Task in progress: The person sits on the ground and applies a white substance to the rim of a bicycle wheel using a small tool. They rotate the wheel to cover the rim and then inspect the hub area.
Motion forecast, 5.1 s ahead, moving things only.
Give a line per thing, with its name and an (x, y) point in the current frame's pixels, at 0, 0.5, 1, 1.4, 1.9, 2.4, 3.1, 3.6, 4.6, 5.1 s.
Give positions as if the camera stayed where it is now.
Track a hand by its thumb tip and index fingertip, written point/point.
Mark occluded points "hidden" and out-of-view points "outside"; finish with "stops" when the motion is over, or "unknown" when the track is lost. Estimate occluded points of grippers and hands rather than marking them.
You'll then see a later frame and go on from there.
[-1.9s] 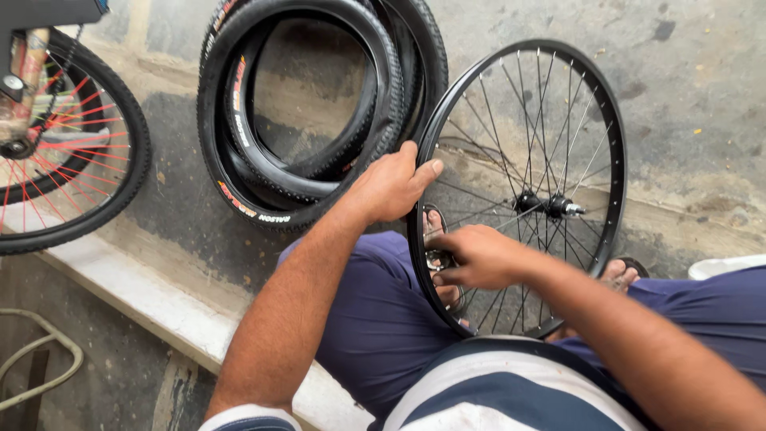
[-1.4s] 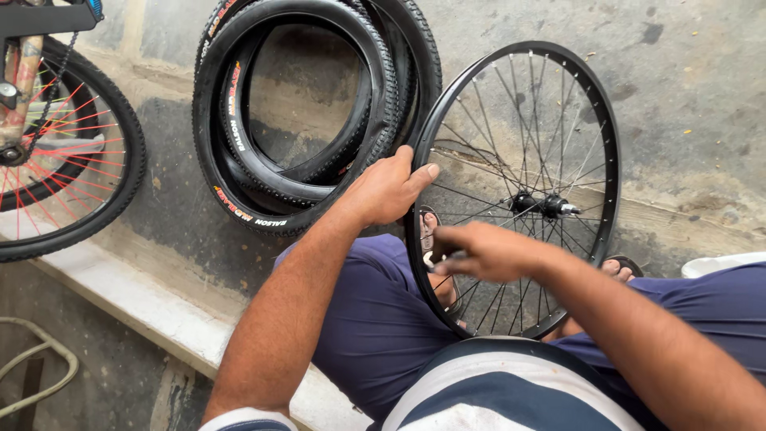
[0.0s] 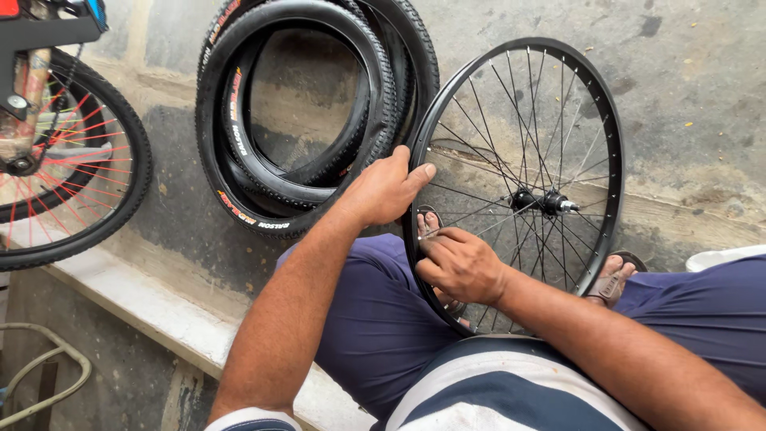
small round metal spoke wrench: (429, 259) (428, 262) (444, 271) (424, 250) (427, 248) (426, 250) (426, 250) (425, 251) (430, 256) (430, 257)
left hand: (429, 167)/(403, 170) (430, 156)/(410, 144) (416, 188)/(394, 165) (422, 175)/(401, 180) (424, 174)/(398, 169) (424, 173)/(400, 170) (423, 176)/(397, 173) (425, 176)/(400, 171) stops
right hand: (427, 278)/(427, 263) (433, 280)/(431, 266) (450, 288)/(451, 273) (429, 245)/(423, 239) (424, 266)/(417, 240) (424, 269)/(421, 251) (428, 266)/(420, 249) (428, 254)/(418, 237) (427, 269)/(421, 242) (432, 271)/(418, 247)

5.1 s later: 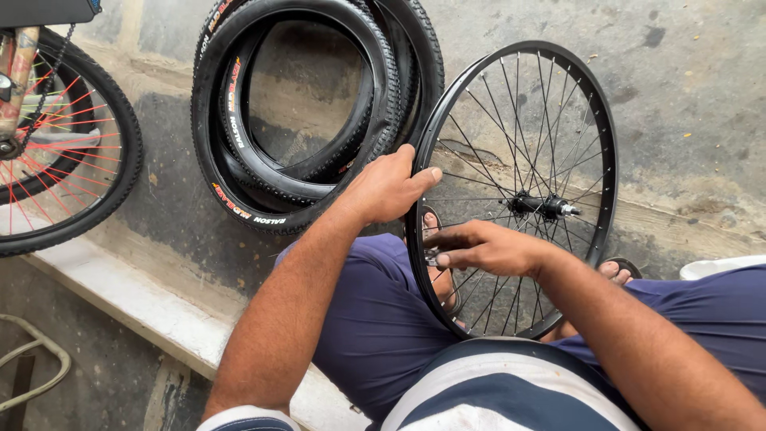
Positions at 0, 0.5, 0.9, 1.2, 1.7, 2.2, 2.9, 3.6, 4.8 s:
small round metal spoke wrench: (433, 257) (432, 257) (436, 257) (435, 255) (455, 261) (433, 252) stops
left hand: (437, 173)/(410, 171) (437, 171)/(410, 169) (436, 173)/(408, 170) (440, 151)/(417, 140) (437, 170)/(415, 161) (436, 182)/(410, 180) (433, 183)/(408, 180) (435, 185)/(408, 180) (434, 180)/(408, 170)
right hand: (436, 271)/(421, 248) (439, 267)/(435, 254) (431, 269)/(422, 250) (429, 268)/(426, 237) (456, 279)/(458, 261) (438, 262)/(433, 250) (434, 269)/(429, 246) (434, 258)/(432, 239) (443, 268)/(442, 250)

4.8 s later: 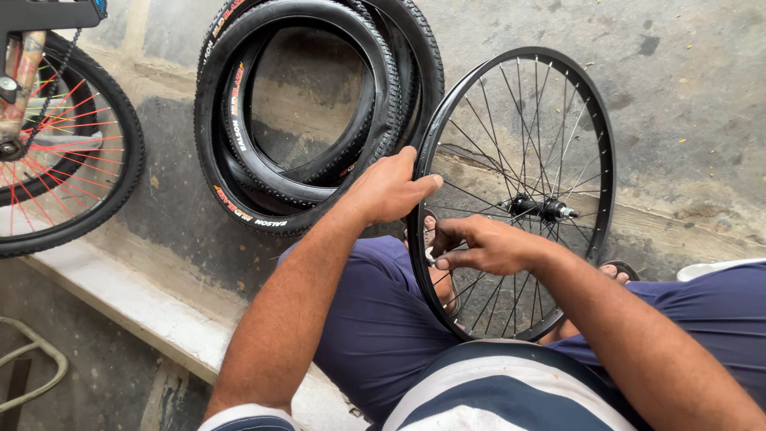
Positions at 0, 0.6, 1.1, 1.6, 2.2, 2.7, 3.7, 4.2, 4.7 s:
small round metal spoke wrench: (432, 256) (430, 256) (434, 254) (452, 289) (433, 257) (436, 260) (435, 265) stops
left hand: (435, 182)/(410, 172) (434, 180)/(406, 175) (433, 181)/(408, 176) (432, 186)/(415, 157) (435, 178)/(412, 178) stops
right hand: (444, 269)/(443, 252) (437, 266)/(417, 238) (433, 271)/(425, 241) (452, 294)/(454, 286) (448, 262)/(441, 252) (440, 275)/(432, 258) (437, 280)/(429, 250) stops

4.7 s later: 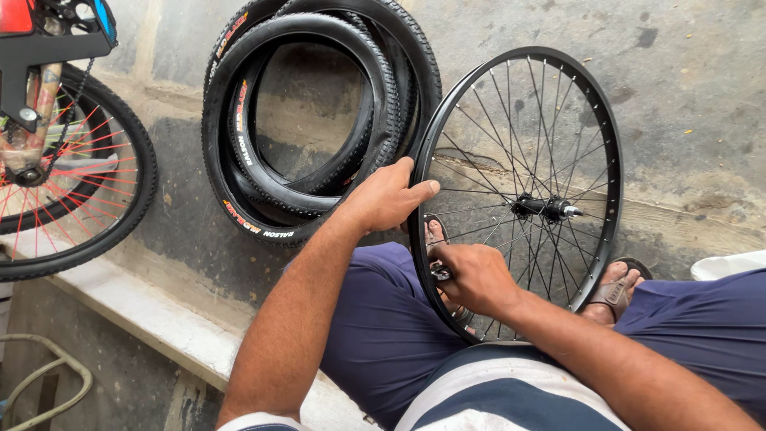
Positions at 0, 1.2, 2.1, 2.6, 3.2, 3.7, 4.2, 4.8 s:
small round metal spoke wrench: (439, 271) (440, 268) (438, 274) (440, 270) (459, 277) (447, 269) (435, 261) (439, 267)
left hand: (435, 186)/(412, 189) (436, 184)/(412, 186) (435, 185)/(410, 187) (436, 183)/(412, 187) (429, 180)/(416, 140) (428, 162)/(409, 177) (431, 164)/(407, 177) (434, 167)/(408, 179)
right hand: (438, 280)/(435, 256) (447, 280)/(435, 255) (439, 279)/(440, 263) (437, 287)/(423, 267) (457, 281)/(456, 270) (439, 261)/(433, 251) (437, 279)/(435, 264) (441, 274)/(432, 249)

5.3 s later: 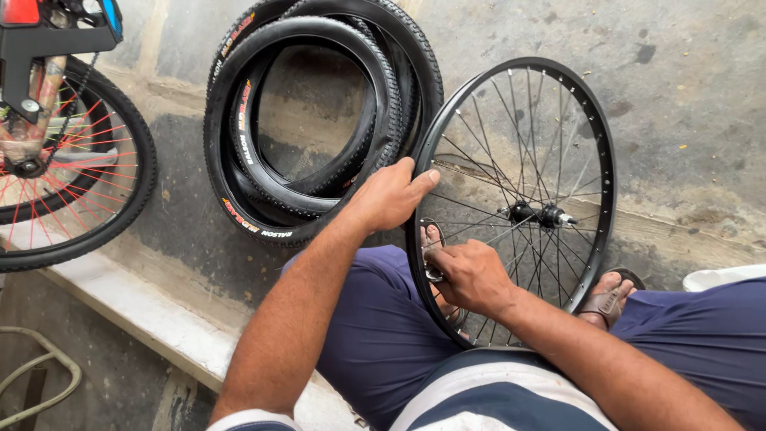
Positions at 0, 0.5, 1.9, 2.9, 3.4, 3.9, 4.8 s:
small round metal spoke wrench: (433, 273) (435, 270) (436, 276) (440, 289) (450, 274) (433, 278) (436, 283)
left hand: (433, 173)/(409, 184) (433, 175)/(410, 187) (433, 175)/(408, 183) (442, 174)/(423, 143) (429, 201)/(410, 183) (432, 203)/(412, 185) (430, 203)/(409, 190)
right hand: (436, 276)/(433, 258) (431, 286)/(429, 265) (427, 282)/(427, 256) (447, 307)/(449, 291) (456, 287)/(455, 274) (440, 280)/(431, 271) (453, 290)/(453, 278)

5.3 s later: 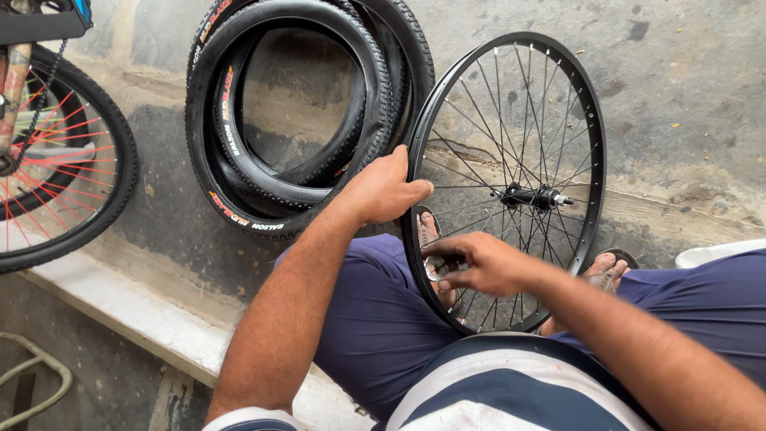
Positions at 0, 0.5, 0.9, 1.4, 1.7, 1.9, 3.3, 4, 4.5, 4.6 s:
small round metal spoke wrench: (436, 269) (437, 269) (432, 267) (435, 260) (433, 265) (437, 254) (457, 224) (430, 245) stops
left hand: (429, 186)/(404, 169) (433, 158)/(410, 132) (432, 157)/(409, 129) (436, 153)/(412, 127) (431, 144)/(410, 128) (431, 146)/(409, 125) (431, 154)/(409, 136) (431, 146)/(405, 147) (429, 159)/(401, 160) (432, 157)/(403, 158)
right hand: (442, 281)/(426, 253) (437, 279)/(443, 255) (438, 281)/(423, 253) (443, 272)/(428, 243) (423, 266)/(423, 244) (428, 260)/(423, 245) (464, 244)/(461, 224) (435, 251)/(431, 237) (423, 264)/(418, 238) (419, 245)/(424, 228)

